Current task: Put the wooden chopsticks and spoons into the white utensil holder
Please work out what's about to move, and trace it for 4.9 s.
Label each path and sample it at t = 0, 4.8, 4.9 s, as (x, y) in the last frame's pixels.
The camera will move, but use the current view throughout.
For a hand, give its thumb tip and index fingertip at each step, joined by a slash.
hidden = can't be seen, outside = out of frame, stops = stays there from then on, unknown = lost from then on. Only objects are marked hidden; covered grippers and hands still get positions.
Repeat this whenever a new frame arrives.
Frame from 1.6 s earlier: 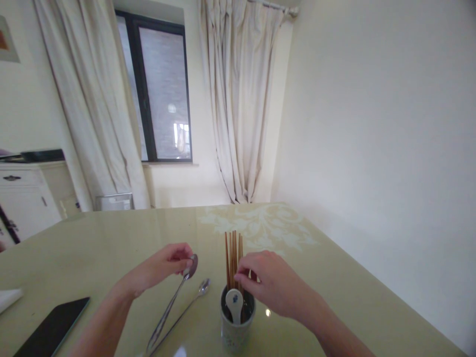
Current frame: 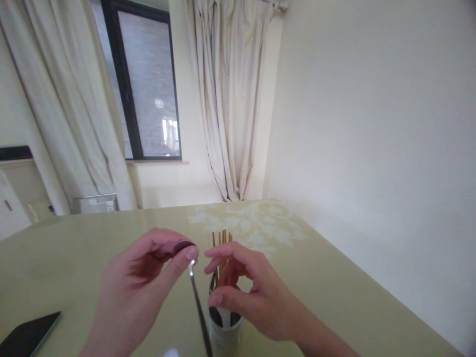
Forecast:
long thin metal spoon: (196, 295) (295, 221) (294, 222)
left hand: (195, 251)/(186, 250) (224, 330)/(218, 342) (224, 328)/(218, 340)
right hand: (204, 299)/(204, 262) (251, 233)/(247, 233) (281, 209)/(278, 218)

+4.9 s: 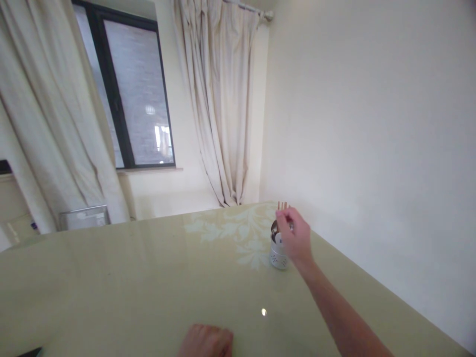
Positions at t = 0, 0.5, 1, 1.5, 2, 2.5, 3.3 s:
white utensil holder: (278, 256) (279, 254) (229, 277) (189, 322) (190, 329) stops
metal spoon: (274, 230) (273, 228) (221, 246) (178, 280) (178, 287) stops
long thin metal spoon: (292, 226) (291, 225) (239, 238) (204, 261) (206, 267) (205, 266) hidden
bunch of wooden chopsticks: (282, 214) (283, 217) (229, 232) (190, 256) (189, 263) (188, 265) (188, 268)
left hand: (226, 346)/outside (226, 340)/(218, 355) (203, 289)/(200, 294) (174, 253)/(187, 251) (192, 243)/(199, 241) (198, 247)/(203, 246) (201, 249)/(205, 248)
right hand: (278, 213)/(276, 223) (288, 237)/(291, 248) (241, 255)/(242, 268) (209, 285)/(210, 297) (206, 294)/(211, 307) (203, 272)/(207, 271) (199, 261)/(199, 262)

